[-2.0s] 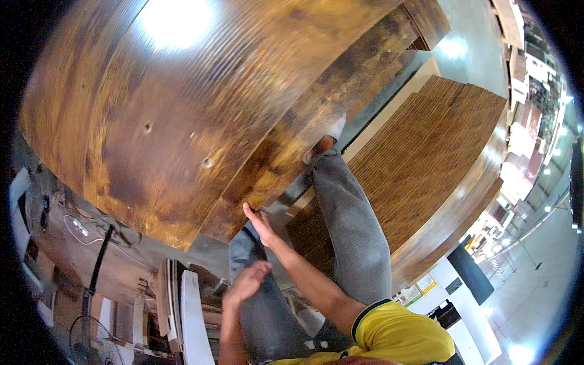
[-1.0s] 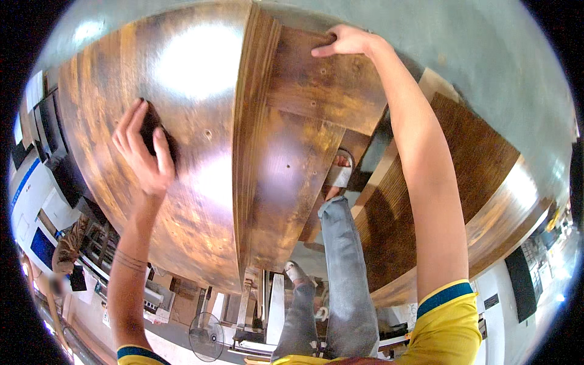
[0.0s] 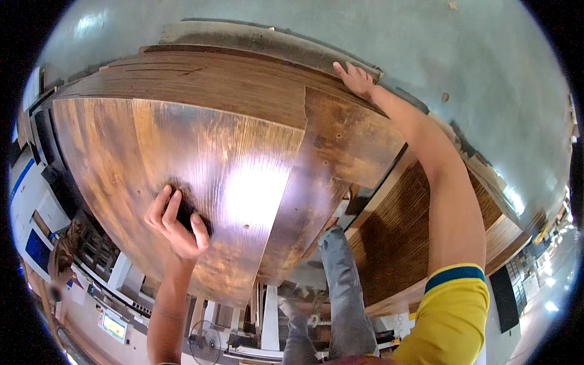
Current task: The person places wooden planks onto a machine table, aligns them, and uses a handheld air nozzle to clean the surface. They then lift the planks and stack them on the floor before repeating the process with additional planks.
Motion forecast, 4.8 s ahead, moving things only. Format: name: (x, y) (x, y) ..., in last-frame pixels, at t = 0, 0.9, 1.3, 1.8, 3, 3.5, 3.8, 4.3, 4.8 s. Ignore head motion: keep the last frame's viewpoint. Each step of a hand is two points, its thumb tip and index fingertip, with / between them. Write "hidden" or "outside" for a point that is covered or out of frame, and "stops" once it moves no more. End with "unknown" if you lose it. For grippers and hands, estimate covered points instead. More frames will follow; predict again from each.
left hand: (194, 214)/(174, 192) (189, 208)/(171, 187) (183, 200)/(166, 179) (173, 189)/(165, 170) (236, 296)/(234, 292) (262, 296)/(263, 286) (299, 305)/(298, 297) (349, 329)/(349, 326) (376, 352)/(375, 352)
right hand: (333, 66)/(349, 62) (355, 59)/(366, 56) (362, 88)/(365, 90) (374, 105)/(383, 92) (301, 313)/(305, 309) (320, 319)/(327, 317) (334, 351)/(338, 355) (319, 355)/(317, 358) (315, 356)/(312, 358)

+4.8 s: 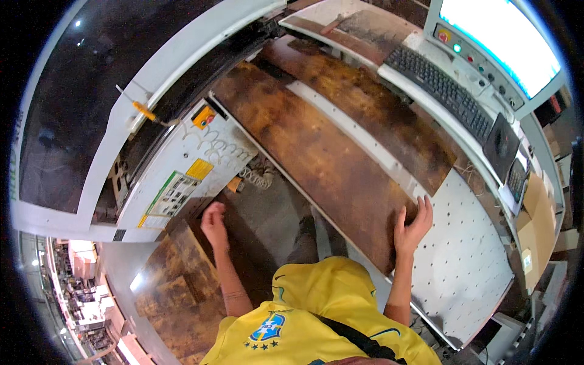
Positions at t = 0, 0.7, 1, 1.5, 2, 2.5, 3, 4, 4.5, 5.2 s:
yellow air blow gun: (144, 111) (141, 102) (256, 85) (265, 87) (146, 107) (155, 98) stops
brown wood-grain plank: (374, 105) (374, 105) (374, 105) (374, 105) (346, 88) (356, 99) (413, 218) (426, 295) (441, 268) (467, 274)
brown wood-grain plank: (315, 160) (315, 160) (315, 160) (315, 160) (315, 160) (315, 160) (315, 160) (315, 160) (315, 160) (298, 133)
left hand: (216, 209)/(219, 206) (149, 100)/(145, 104) (259, 94)/(255, 97) (265, 94)/(262, 105) (148, 105)/(146, 110) (300, 117)/(302, 87) (377, 213)/(398, 218) (396, 304)/(409, 301) (350, 230)/(353, 218) (285, 150)/(268, 132)
right hand: (405, 208)/(421, 199) (427, 220)/(445, 218) (433, 226)/(449, 226) (438, 225)/(449, 233) (450, 165)/(458, 169) (478, 207)/(492, 205) unknown

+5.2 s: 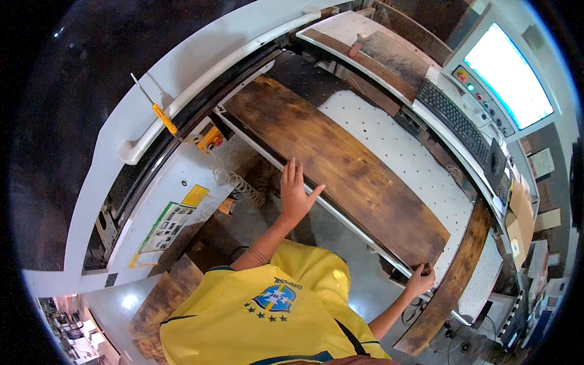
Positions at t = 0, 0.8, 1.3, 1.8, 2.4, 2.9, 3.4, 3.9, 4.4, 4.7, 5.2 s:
brown wood-grain plank: (342, 169) (339, 149) (348, 120) (349, 117) (344, 113) (338, 107) (338, 103) (339, 95) (346, 96) (335, 90) (316, 79)
left hand: (321, 185)/(299, 164) (283, 119)/(271, 110) (296, 100)/(281, 92) (313, 110)/(287, 98) (297, 103)/(276, 88) (292, 102)/(273, 85) (290, 102)/(278, 85) (306, 98)/(282, 90) (340, 120)/(339, 116) (251, 170)/(247, 162) (283, 304)/(284, 308)
right hand: (424, 266)/(431, 267) (399, 226)/(401, 228) (415, 173)/(417, 179) (409, 193)/(420, 174) (405, 181)/(414, 164) (399, 178)/(410, 159) (400, 179)/(410, 161) (400, 174)/(412, 160) (403, 167)/(417, 155) (384, 148)/(390, 142) (346, 132)/(350, 131)

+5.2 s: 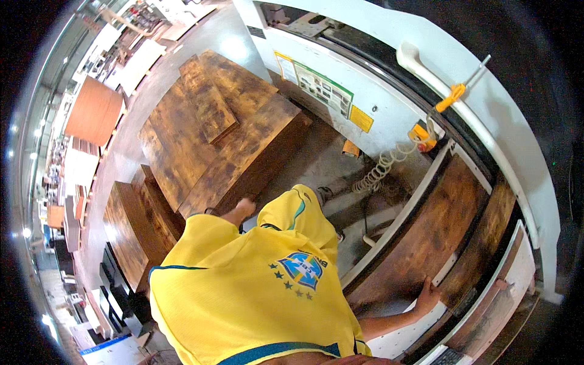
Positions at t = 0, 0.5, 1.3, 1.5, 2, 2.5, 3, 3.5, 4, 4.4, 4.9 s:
brown wood-grain plank: (481, 245) (486, 238) (490, 215) stops
small stack of brown planks: (206, 98) (206, 98) (206, 98) (206, 98) (209, 104) (203, 101) (206, 117) (212, 126) (221, 131) (225, 134) (251, 160)
left hand: (254, 211)/(250, 211) (268, 209)/(268, 211) (224, 219)/(228, 220) (220, 196)/(226, 198) (221, 144)/(215, 155) (228, 148)/(216, 155) (241, 184)/(235, 191) (239, 191)/(241, 197) (243, 206)/(243, 212) (220, 168)/(231, 174) (228, 154)/(229, 164)
right hand: (429, 277)/(429, 280) (438, 279)/(435, 285) (305, 153)/(310, 147) (275, 138)/(280, 134) (236, 135)/(246, 126) (236, 139)/(250, 129) (254, 180)/(272, 170) (261, 181)/(272, 171) (255, 184)/(275, 195) (262, 176)/(271, 186) (291, 209)/(304, 222)

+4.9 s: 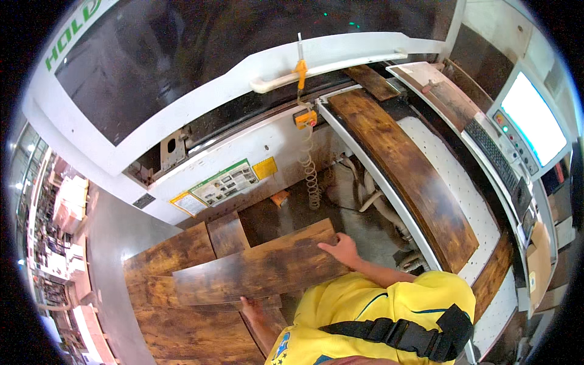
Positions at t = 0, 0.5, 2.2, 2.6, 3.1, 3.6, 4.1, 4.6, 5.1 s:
small stack of brown planks: (260, 266) (344, 248) (415, 183) (415, 189) (415, 188) (412, 187) (408, 187) (405, 177) (396, 176)
left hand: (240, 296)/(249, 300) (302, 275)/(306, 288) (415, 212)/(391, 195) (410, 227)/(400, 216) (441, 266)/(435, 260) (441, 272)/(429, 266) (433, 271)/(427, 263) (415, 221)/(416, 216) (346, 126)/(345, 123)
right hand: (320, 246)/(335, 241) (422, 233)/(428, 228) (458, 253)/(460, 259) (463, 241)/(474, 239) (460, 227)/(462, 229) (461, 225)/(463, 233) (462, 227)/(464, 230) (468, 228)/(470, 230) (471, 231)/(474, 229)

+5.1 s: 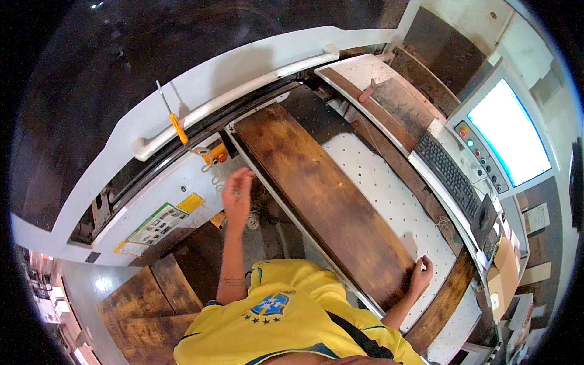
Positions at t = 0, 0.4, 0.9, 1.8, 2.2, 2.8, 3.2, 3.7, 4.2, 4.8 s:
yellow air blow gun: (179, 129) (179, 129) (166, 123) (345, 184) (330, 166) (150, 134) (167, 136) stops
brown wood-grain plank: hidden (380, 173) (380, 173) (380, 173) (380, 173) (380, 173) (370, 164) (379, 175) (414, 227) (422, 348)
left hand: (247, 178)/(247, 172) (170, 140)/(159, 135) (168, 128)/(160, 129) (343, 190)/(333, 187) (329, 175)/(317, 177) (158, 132)/(146, 137) (253, 176)/(242, 165) (325, 204)/(323, 193) (367, 204)/(380, 194) (388, 337)/(392, 339)
right hand: (420, 260)/(424, 257) (422, 263)/(426, 261) (418, 263)/(421, 261) (417, 261)/(422, 259) (418, 263)/(425, 260) (428, 257)/(433, 256) (434, 234)/(443, 238) (440, 238)/(443, 236) (478, 297)/(486, 289) unknown

